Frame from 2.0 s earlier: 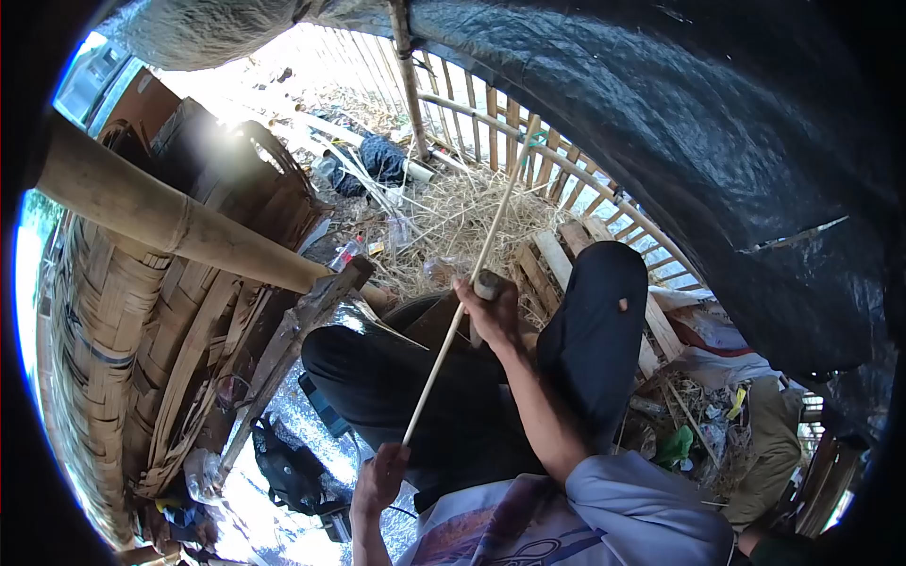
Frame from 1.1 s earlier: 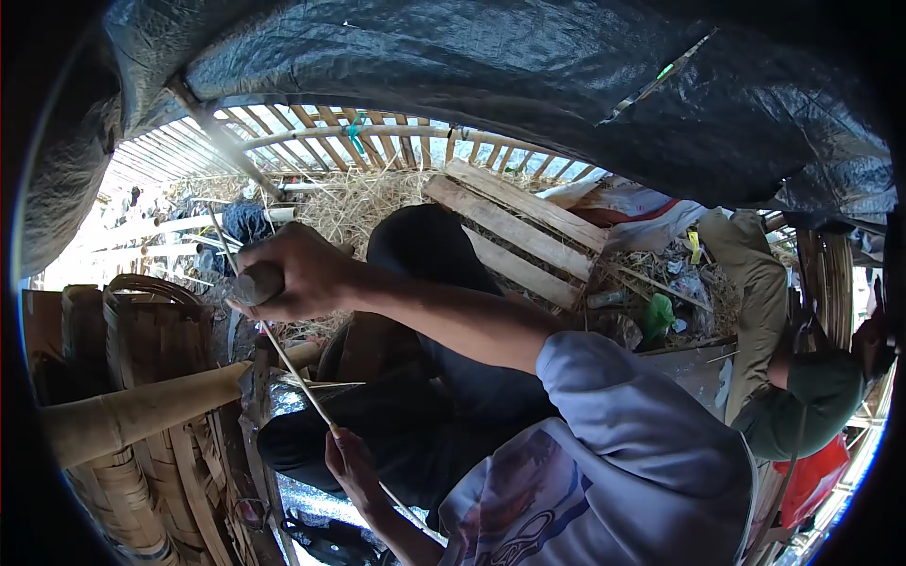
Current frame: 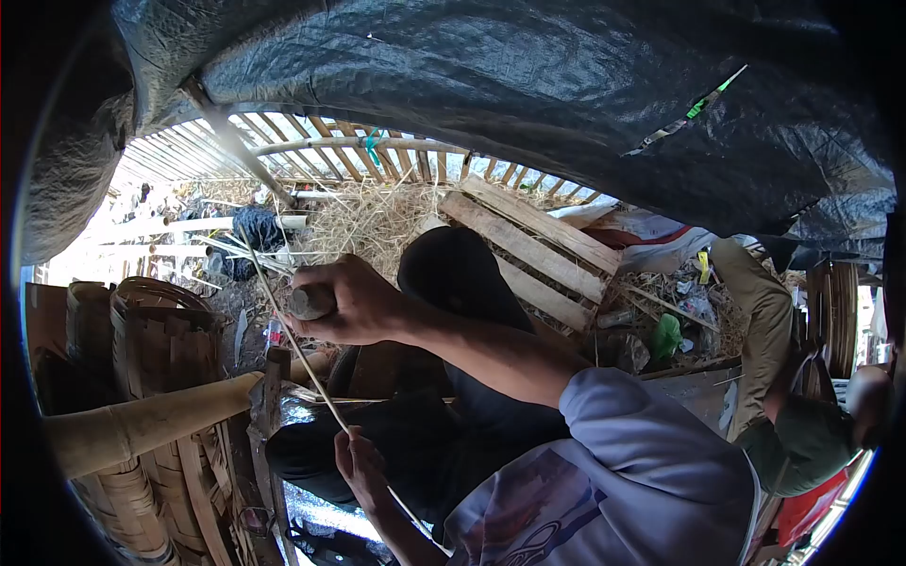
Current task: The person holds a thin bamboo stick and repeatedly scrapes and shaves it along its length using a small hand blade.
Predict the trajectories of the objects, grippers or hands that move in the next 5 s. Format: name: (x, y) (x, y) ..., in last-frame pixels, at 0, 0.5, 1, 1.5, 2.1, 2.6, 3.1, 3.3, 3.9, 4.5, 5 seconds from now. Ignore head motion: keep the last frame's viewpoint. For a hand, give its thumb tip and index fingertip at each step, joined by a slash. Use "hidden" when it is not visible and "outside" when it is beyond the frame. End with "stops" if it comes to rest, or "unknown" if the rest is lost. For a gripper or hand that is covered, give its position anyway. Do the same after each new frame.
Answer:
thin bamboo stick: (320, 389) (326, 378) (317, 378) (312, 377) (310, 364) (294, 364) (299, 372) (297, 364) (270, 378) (151, 420) (199, 385)
curved blade with wooden handle: (310, 303) (310, 304) (339, 276) (322, 339) (315, 297) (317, 333) (321, 346) (316, 336) (325, 281) (360, 285) (361, 299)
left hand: (353, 433)/(360, 431) (361, 426)/(367, 427) (350, 433)/(360, 428) (336, 411)/(345, 408) (330, 408)/(334, 400) (323, 413)/(322, 407) (325, 417)/(330, 406) (327, 417)/(335, 405) (296, 417)/(306, 405) (177, 406)/(183, 396) (296, 372)/(289, 363)
right hand: (296, 323)/(305, 303) (297, 326)/(305, 304) (303, 284)/(321, 281) (359, 251)/(360, 266) (378, 170)/(369, 188) (358, 193)/(355, 216) (340, 204)/(340, 228) (352, 196)/(349, 221) (402, 148)/(398, 171) (391, 155)/(395, 175) (345, 212)/(352, 214)

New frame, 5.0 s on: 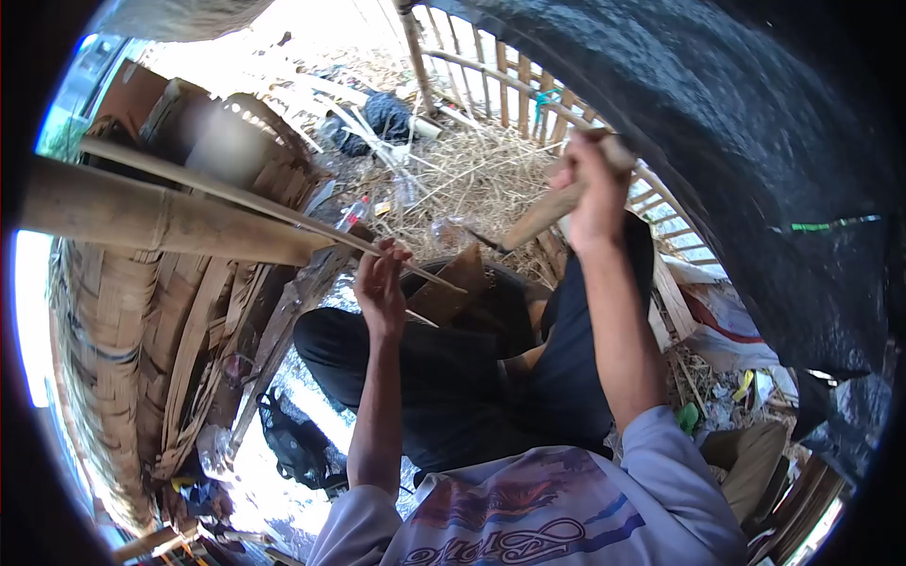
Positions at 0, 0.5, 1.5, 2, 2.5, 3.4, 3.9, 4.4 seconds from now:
thin bamboo stick: (283, 214) (325, 164) (326, 259) (285, 280) (230, 304) (203, 282) (208, 258) (234, 265)
curved blade with wooden handle: (535, 221) (430, 232) (394, 278) (399, 283) (481, 242) (400, 360) (436, 340) (470, 300)
left hand: (395, 255)/(392, 243) (423, 246)/(416, 233) (43, 248)/(103, 257) unknown
right hand: (571, 138)/(574, 143) (415, 248)/(408, 217) (397, 292)/(384, 276) (395, 299)/(385, 280) (490, 176)/(501, 179) (847, 419)/(808, 457) (539, 295)/(577, 283) (565, 257)/(565, 259)

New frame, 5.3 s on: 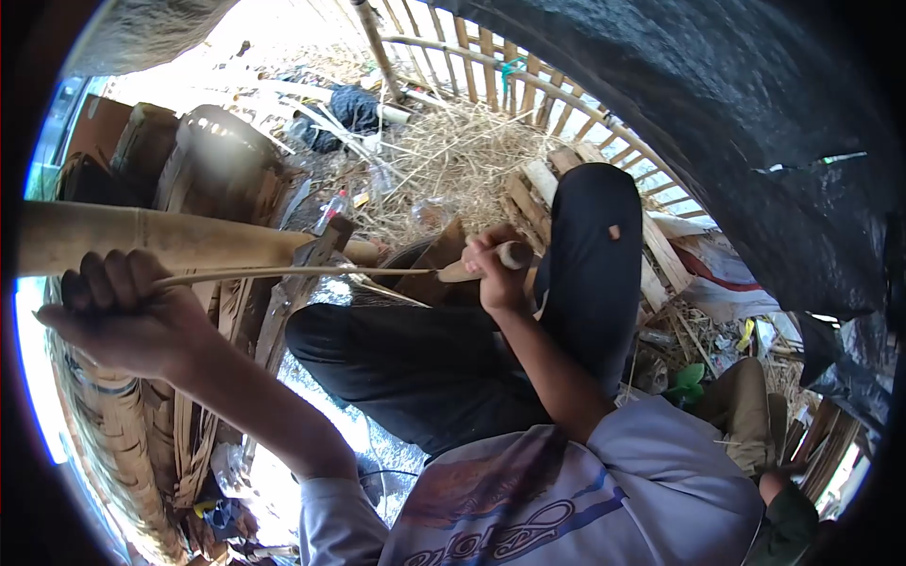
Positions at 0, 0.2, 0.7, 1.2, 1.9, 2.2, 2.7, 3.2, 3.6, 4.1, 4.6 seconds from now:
thin bamboo stick: (262, 272) (270, 268) (265, 289) (271, 305) (274, 323) (274, 336) (274, 340) (279, 345) (280, 345) (284, 346) (279, 338)
left hand: (52, 307)/(99, 320) (53, 297)/(96, 313) (58, 325)/(104, 344) (72, 358)/(117, 372) (132, 389)/(183, 385) (141, 409)/(191, 401) (143, 424)/(193, 408) (148, 440)/(202, 416) (149, 442)/(202, 417) (152, 449)/(207, 421) (146, 432)/(199, 408)
right hand: (472, 241)/(482, 252) (450, 254)/(463, 262) (458, 251)/(473, 261) (466, 243)/(481, 252) (460, 242)/(471, 253) (470, 234)/(480, 247) (469, 232)/(480, 238) (447, 245)/(461, 253) (468, 229)/(478, 234) (454, 243)/(464, 251) (458, 232)/(467, 242)

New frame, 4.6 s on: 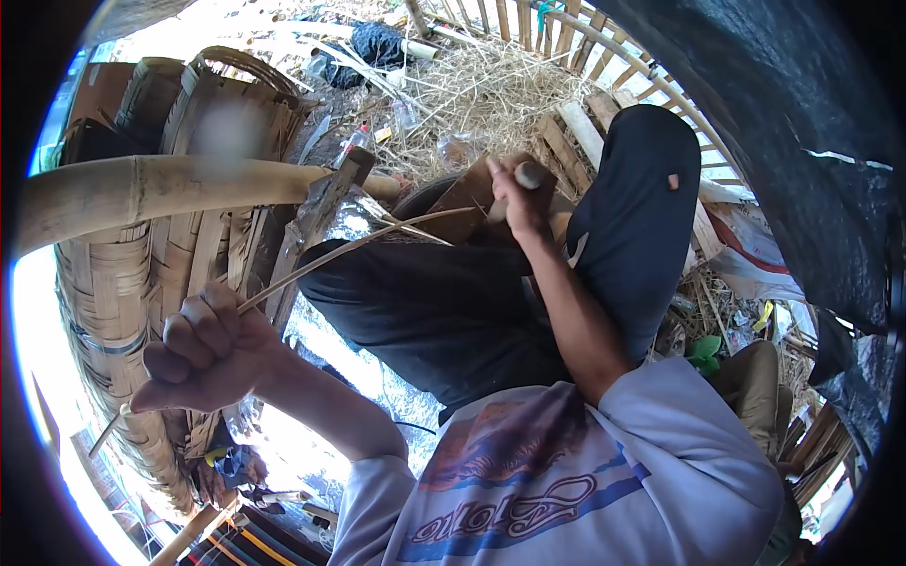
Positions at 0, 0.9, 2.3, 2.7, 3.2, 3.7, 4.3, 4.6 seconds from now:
thin bamboo stick: (280, 283) (272, 283) (271, 285) (267, 279) (274, 287) (274, 278) (256, 300) (259, 316)
curved blade with wooden handle: (504, 202) (501, 203) (494, 201) (498, 198) (493, 201) (499, 201) (491, 205) (485, 214)
left hand: (134, 405)/(190, 371) (131, 397)/(184, 365) (133, 385)/(186, 363) (123, 362)/(182, 347) (130, 389)/(189, 372) (124, 383)/(187, 360) (137, 378)/(187, 365) (149, 396)/(197, 384)
right hand: (492, 166)/(502, 178) (494, 170)/(503, 176) (483, 174)/(499, 188) (512, 156)/(516, 159) (493, 173)/(503, 186) (484, 167)/(500, 183) (497, 164)/(504, 167) (475, 187)/(486, 195)

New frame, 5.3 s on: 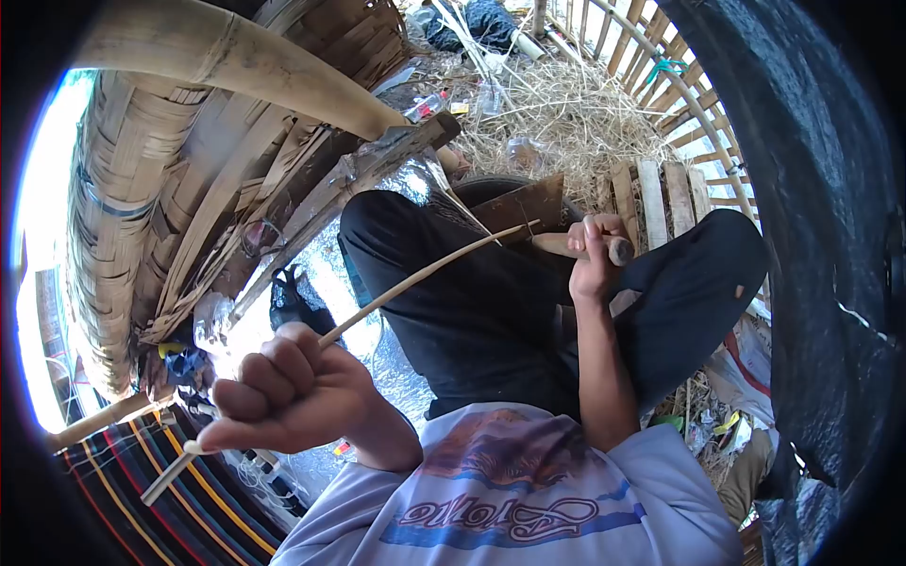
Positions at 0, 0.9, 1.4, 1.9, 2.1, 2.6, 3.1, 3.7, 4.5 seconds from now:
thin bamboo stick: (350, 323) (353, 344) (359, 347) (359, 342) (352, 342) (358, 345) (352, 343) (355, 339) (359, 334)
left hand: (205, 450)/(265, 409) (224, 447)/(276, 432) (228, 450)/(279, 437) (227, 448)/(278, 432) (224, 447)/(275, 429) (227, 449)/(278, 434) (225, 439)/(274, 426) unknown
right hand: (582, 222)/(585, 237) (556, 246)/(563, 252) (560, 256)/(571, 259) (552, 244)/(565, 249) (557, 249)/(569, 253) (546, 242)/(558, 248) (568, 248)/(572, 254) (562, 244)/(571, 251) (574, 230)/(576, 239)

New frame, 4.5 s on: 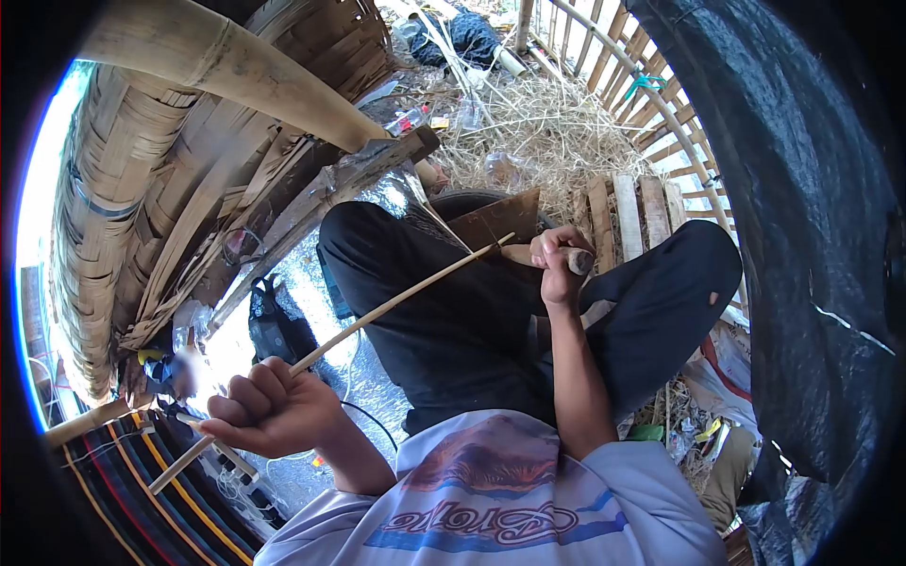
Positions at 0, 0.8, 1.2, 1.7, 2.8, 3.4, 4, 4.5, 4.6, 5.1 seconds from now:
thin bamboo stick: (337, 338) (333, 336) (335, 342) (336, 348) (338, 348) (350, 376) (357, 381) (350, 373) stops
left hand: (198, 426)/(249, 421) (196, 425)/(248, 420) (205, 433)/(256, 428) (205, 439)/(258, 430) (204, 467)/(266, 441) (227, 498)/(283, 461) (253, 512)/(296, 474) (246, 502)/(291, 466) stops
right hand: (547, 241)/(549, 250) (519, 250)/(531, 255) (535, 251)/(542, 259) (546, 244)/(550, 250) (538, 252)/(549, 259) (557, 246)/(559, 249) (548, 249)/(555, 255) (544, 236)/(553, 248) (541, 236)/(549, 245) (553, 237)/(557, 242)

